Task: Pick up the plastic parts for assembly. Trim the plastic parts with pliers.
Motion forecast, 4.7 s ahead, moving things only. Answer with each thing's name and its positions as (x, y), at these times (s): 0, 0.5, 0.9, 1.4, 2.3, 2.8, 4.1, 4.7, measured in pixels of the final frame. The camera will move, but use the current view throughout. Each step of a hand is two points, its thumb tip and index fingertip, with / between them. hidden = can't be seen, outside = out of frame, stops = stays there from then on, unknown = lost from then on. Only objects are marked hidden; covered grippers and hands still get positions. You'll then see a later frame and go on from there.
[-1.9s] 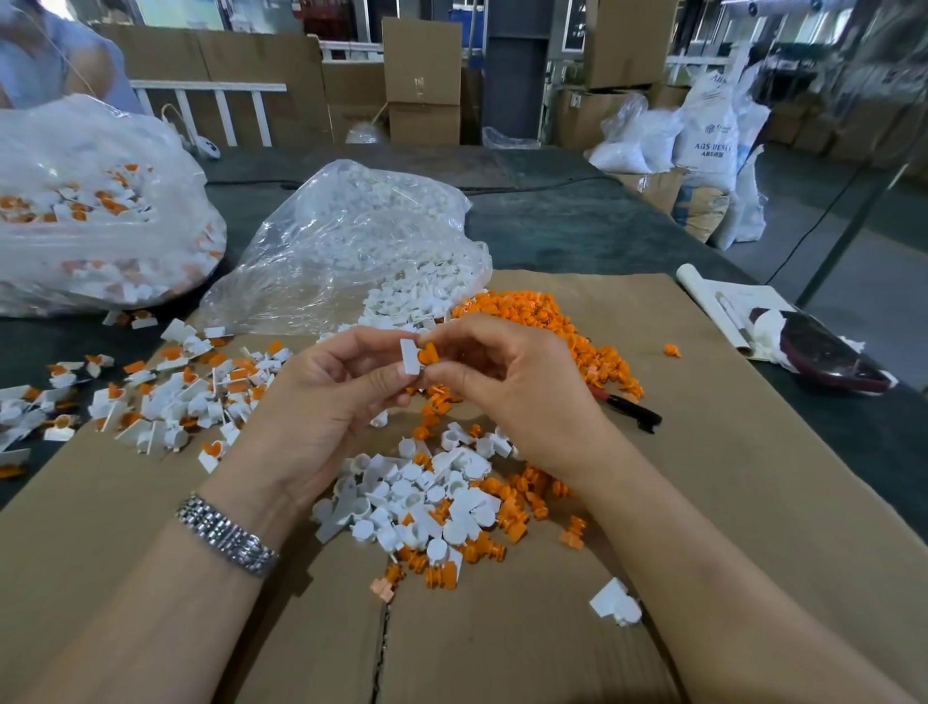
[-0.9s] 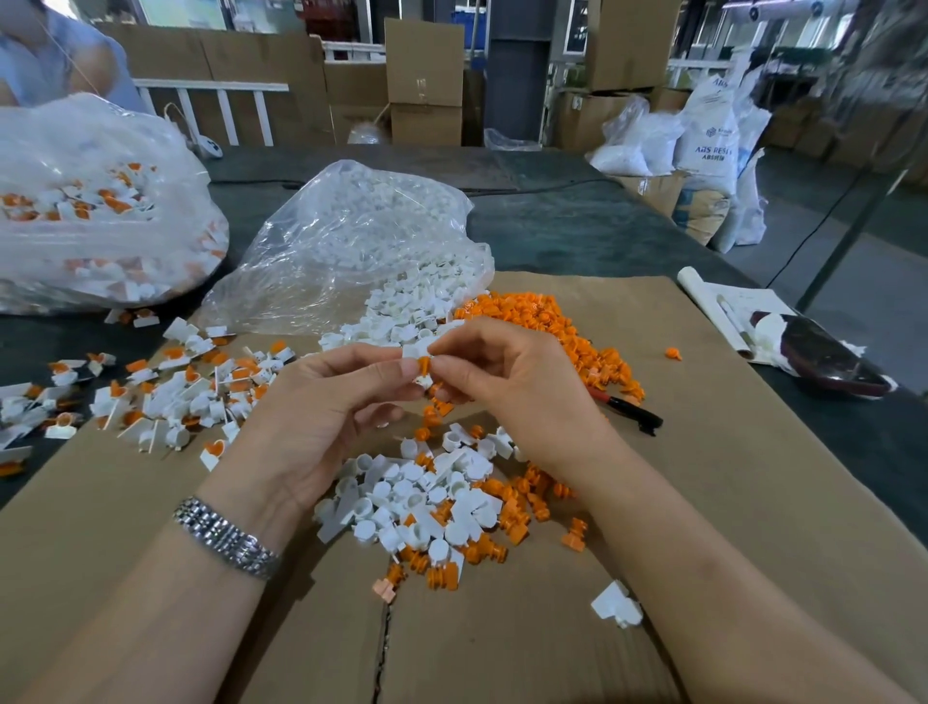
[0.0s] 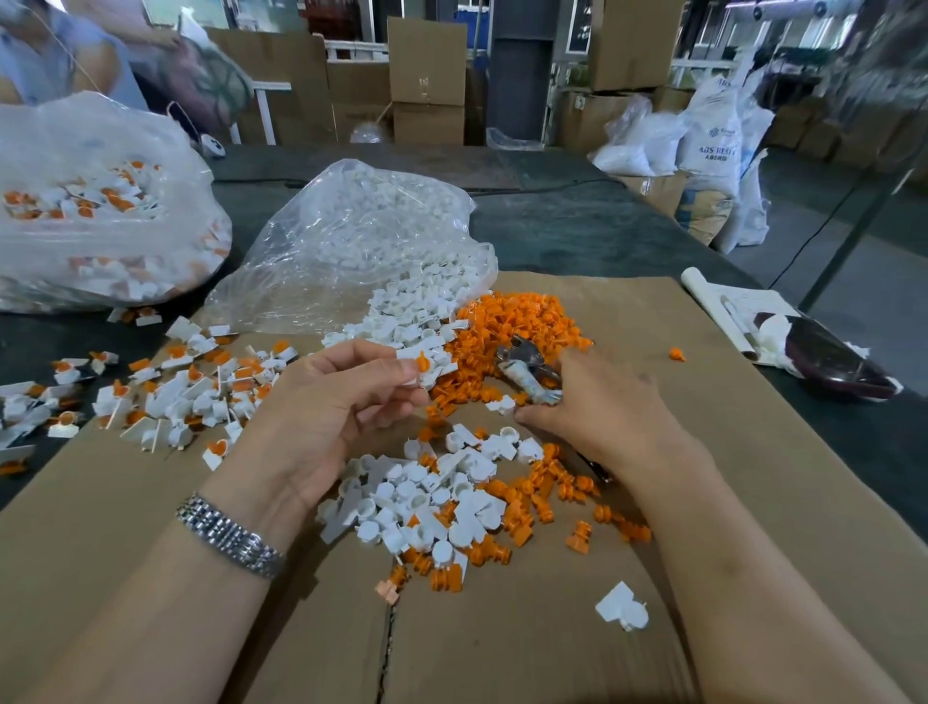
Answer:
pliers with red and black handles: (542, 392) (501, 370) (462, 388) (456, 390) (565, 383) (527, 414) (603, 397) (603, 397)
white plastic part: (413, 363) (391, 336) (393, 340) (403, 355) (423, 374) (430, 393) hidden hidden
orange plastic part: (423, 363) (399, 335) (402, 338) (410, 353) (431, 371) (433, 397) hidden hidden
left hand: (422, 373)/(407, 357) (393, 341)/(384, 333) (398, 345)/(384, 341) (405, 366)/(393, 364) (414, 355)/(421, 355) (426, 372)/(434, 370) (303, 360)/(315, 337) (401, 402)/(398, 405)
right hand: (511, 409)/(564, 388) (482, 383)/(485, 402) (441, 392)/(456, 431) (415, 392)/(462, 434) (557, 325)/(567, 372) (514, 358)/(515, 363) (460, 389)/(452, 377) (434, 401)/(443, 387)

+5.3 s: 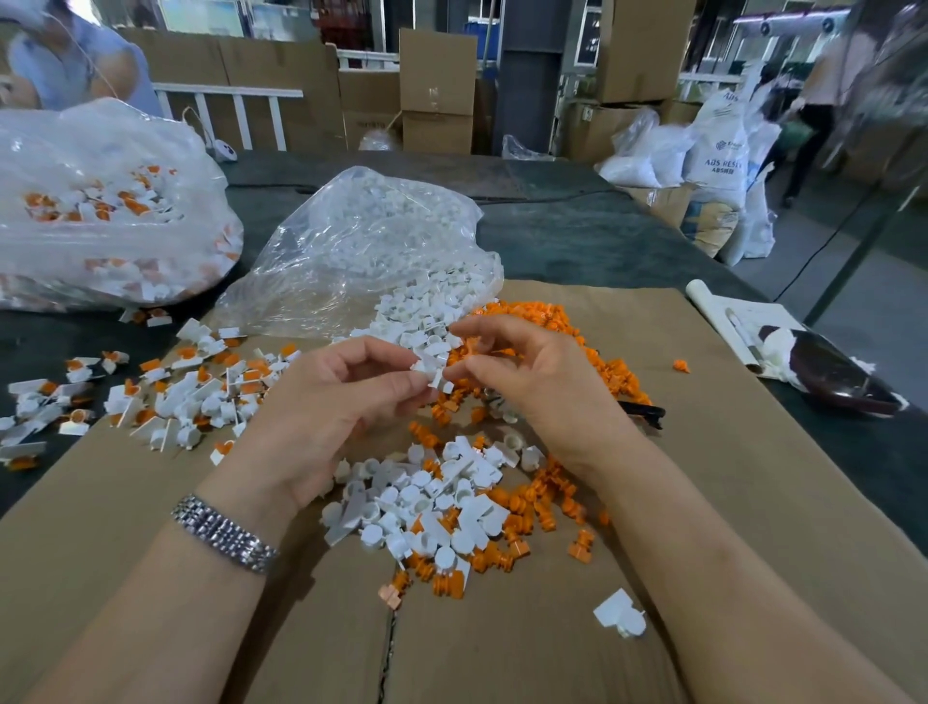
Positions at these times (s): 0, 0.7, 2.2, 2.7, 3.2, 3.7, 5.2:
pliers with red and black handles: (632, 409) (632, 409) (632, 409) (527, 396) (535, 347) (467, 373) (510, 378)
white plastic part: (428, 373) (438, 376) (428, 367) (419, 371) (408, 360) (401, 344) (316, 370)
orange plastic part: (460, 363) (448, 366) (443, 375) (428, 372) (418, 360) (411, 344) hidden
left hand: (425, 386)/(422, 365) (449, 385)/(435, 366) (438, 383)/(436, 371) (423, 381)/(422, 369) (416, 367)/(413, 359) (404, 351)/(395, 340) (325, 366)/(331, 357)
right hand: (471, 358)/(454, 334) (458, 366)/(448, 355) (445, 385)/(442, 360) (493, 412)/(528, 377) (519, 355)/(539, 377) (444, 383)/(469, 428) (482, 397)/(525, 374)

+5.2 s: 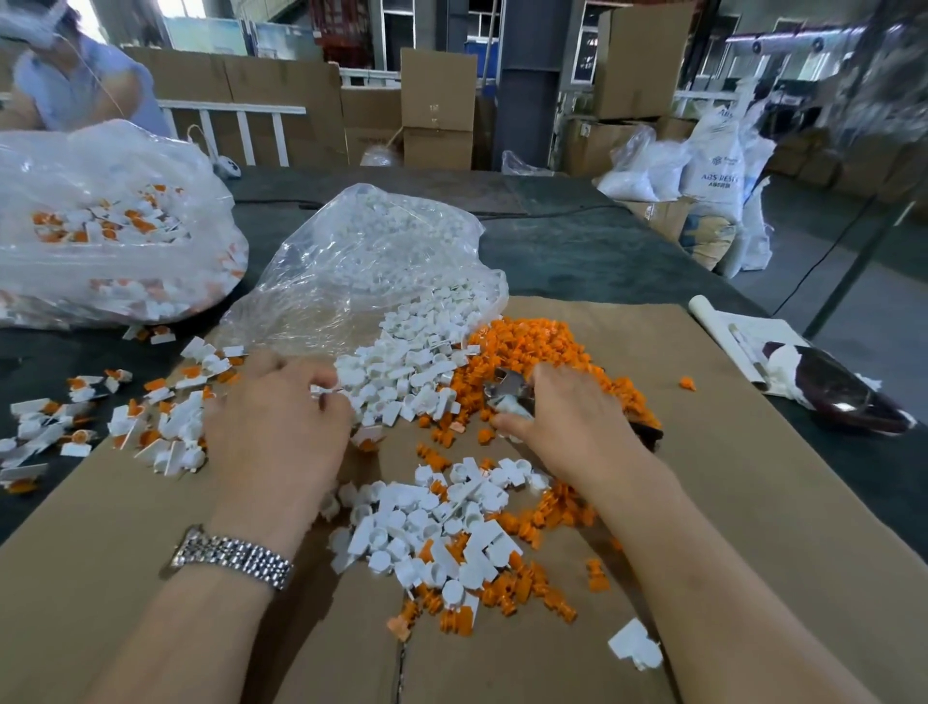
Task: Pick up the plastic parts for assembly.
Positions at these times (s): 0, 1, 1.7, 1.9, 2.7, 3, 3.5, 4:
pliers with red and black handles: (519, 401) (636, 429) stops
white plastic part: hidden (420, 392) (428, 383) (432, 380) (439, 392) (426, 378) (426, 374) (423, 382)
orange plastic part: hidden hidden (457, 372) (453, 365) (449, 382) (442, 375) (441, 380) (436, 385)
left hand: (331, 387)/(337, 376) (420, 390)/(432, 377) (421, 381)/(429, 373) (413, 392)/(427, 376) (433, 397)/(445, 367) (430, 383)/(443, 362) (431, 379)/(448, 373) (417, 389)/(434, 382)
right hand: (488, 416)/(531, 392) (466, 400)/(462, 393) (466, 371)/(461, 364) (467, 363)/(459, 357) (454, 382)/(451, 381) (451, 389)/(436, 362) (443, 391)/(437, 367) (440, 395)/(437, 370)

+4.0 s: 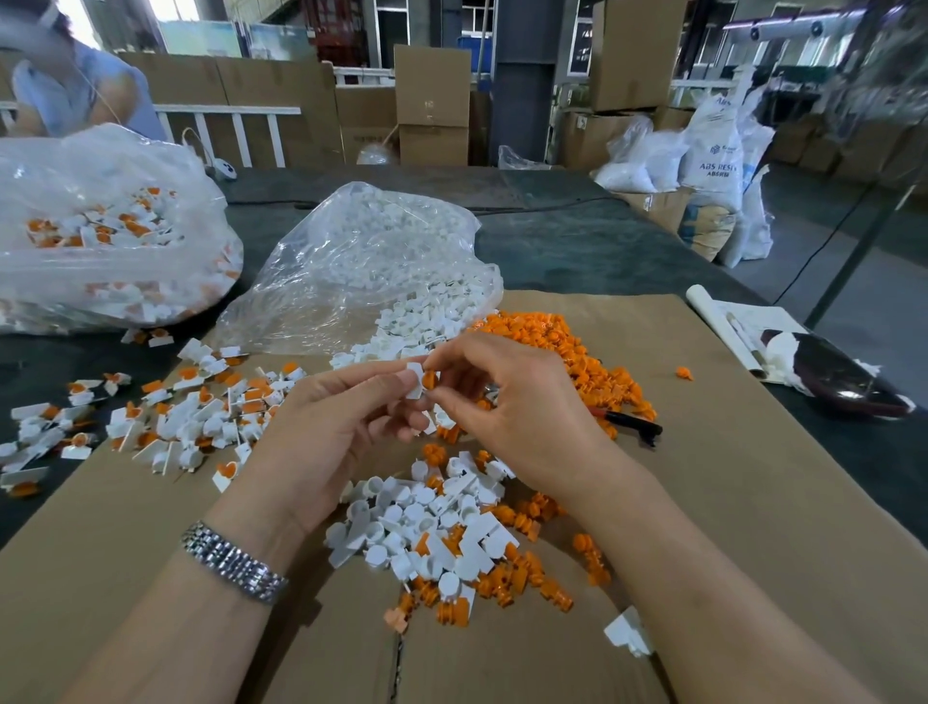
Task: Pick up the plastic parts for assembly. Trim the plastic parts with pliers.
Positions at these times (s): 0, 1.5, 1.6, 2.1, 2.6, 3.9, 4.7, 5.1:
pliers with red and black handles: (615, 418) (477, 398) (477, 399) (452, 403) (512, 380) (622, 430) stops
white plastic part: (416, 377) (402, 362) (402, 363) (399, 365) (310, 384) hidden hidden hidden
orange plastic part: (429, 380) (412, 363) (412, 364) (406, 364) hidden hidden hidden hidden
white plastic part: hidden hidden hidden hidden hidden (405, 372) (423, 384) (433, 397)
left hand: (410, 384)/(427, 377) (405, 367)/(400, 367) (406, 369)/(400, 370) (394, 371)/(395, 373) (326, 376)/(329, 349) (400, 390)/(397, 368) (424, 396)/(427, 370) (438, 397)/(442, 381)
right hand: (434, 390)/(430, 365) (454, 407)/(491, 444) (446, 409)/(486, 442) (417, 411)/(465, 448) (477, 389)/(525, 390) (451, 410)/(452, 408) (450, 376)/(444, 372) (451, 384)/(448, 382)

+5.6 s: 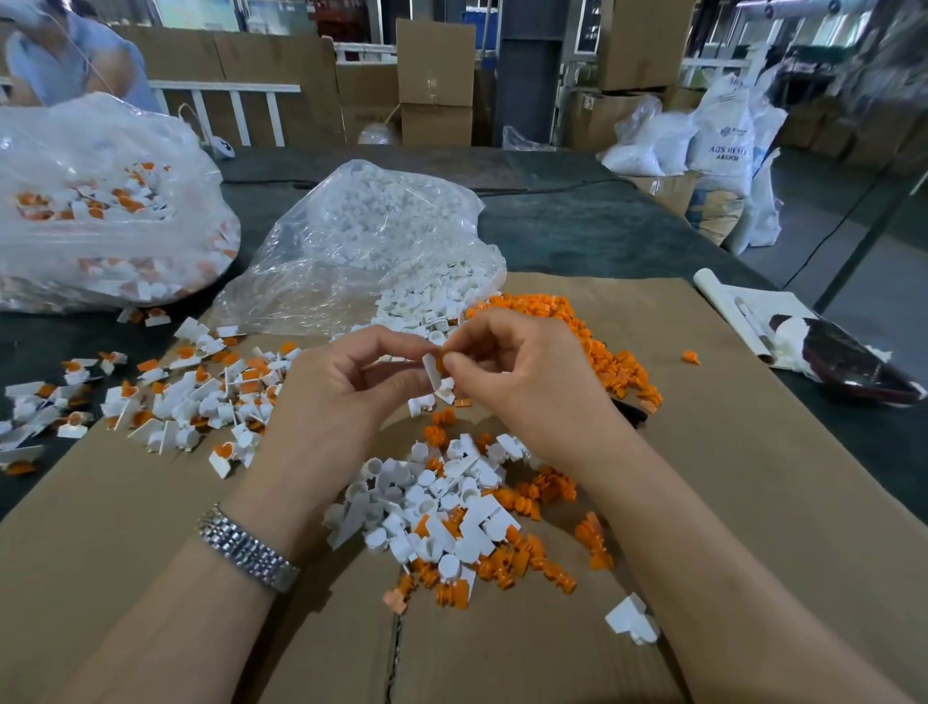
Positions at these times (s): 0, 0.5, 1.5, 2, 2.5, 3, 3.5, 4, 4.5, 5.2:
pliers with red and black handles: (628, 412) (628, 412) (628, 412) (628, 412) (519, 385) (490, 385) (478, 390) (457, 385) (501, 361) (515, 375)
white plastic part: (432, 372) (415, 355) (418, 362) (420, 365) (405, 354) (403, 341) (410, 351) (406, 356) (384, 331) hidden
orange plastic part: (442, 356) (431, 351) (431, 362) (435, 368) (415, 351) (413, 339) (419, 349) (413, 353) (393, 328) hidden
left hand: (439, 375)/(440, 350) (413, 365)/(424, 340) (414, 369)/(417, 368) (420, 373)/(417, 372) (410, 352)/(407, 350) (409, 339)/(404, 342) (415, 351)/(412, 359) (411, 358)/(411, 366) (366, 326)/(377, 341) (417, 397)/(427, 370)
right hand: (451, 358)/(446, 352) (433, 365)/(435, 339) (427, 375)/(438, 356) (420, 390)/(435, 361) (505, 406)/(543, 385) (462, 398)/(468, 423) (442, 396)/(475, 442) (426, 397)/(468, 436) (470, 349)/(489, 406) (490, 395)/(534, 357)

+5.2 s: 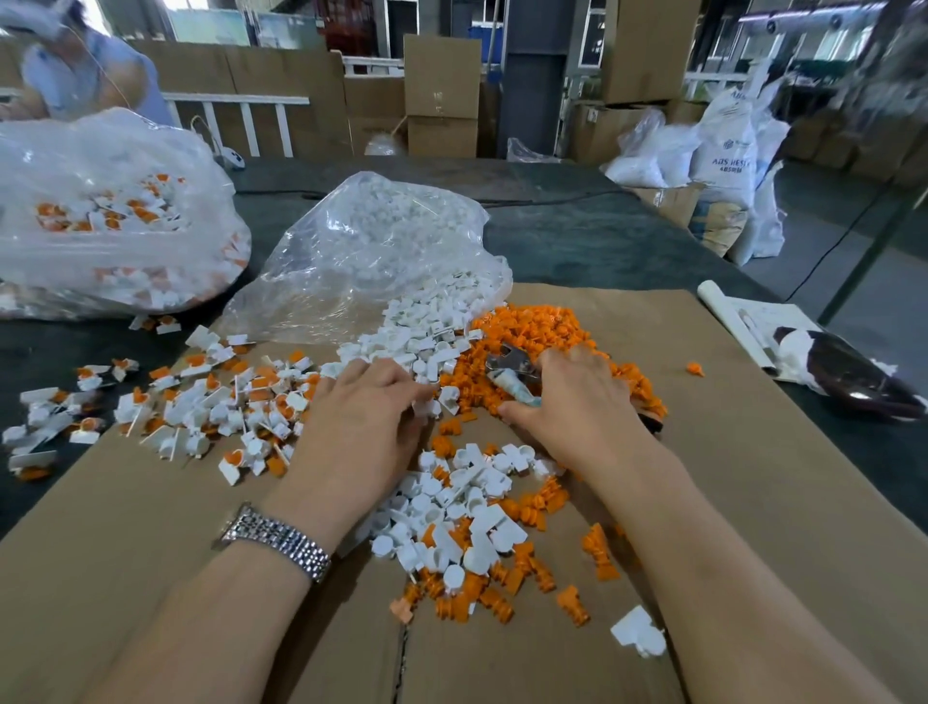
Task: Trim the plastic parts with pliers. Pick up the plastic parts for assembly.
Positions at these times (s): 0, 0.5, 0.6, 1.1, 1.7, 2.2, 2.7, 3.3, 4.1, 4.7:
pliers with red and black handles: (522, 386) (628, 421) (628, 421) (628, 421) (628, 421) (628, 421) (628, 421) (628, 421) (543, 411) (495, 393)
white plastic part: hidden hidden hidden (422, 392) (426, 366) (434, 369) (428, 362) (427, 361) (416, 359) (411, 342)
orange plastic part: hidden hidden hidden hidden (445, 356) (446, 362) (444, 360) (442, 368) (427, 358) (422, 344)
left hand: (423, 406)/(434, 379) (435, 415)/(432, 401) (438, 409)/(429, 398) (430, 395)/(430, 385) (416, 369)/(430, 349) (425, 374)/(442, 361) (425, 359)/(435, 353) (438, 374)/(431, 362) (422, 363)/(417, 355) (415, 346)/(411, 341)
right hand: (495, 404)/(539, 367) (456, 401)/(451, 392) (447, 403)/(455, 394) (476, 381)/(463, 371) (459, 355)/(452, 343) (454, 365)/(447, 348) (449, 372)/(440, 346) (442, 375)/(439, 346) (525, 431)/(572, 419) (467, 396)/(479, 432)

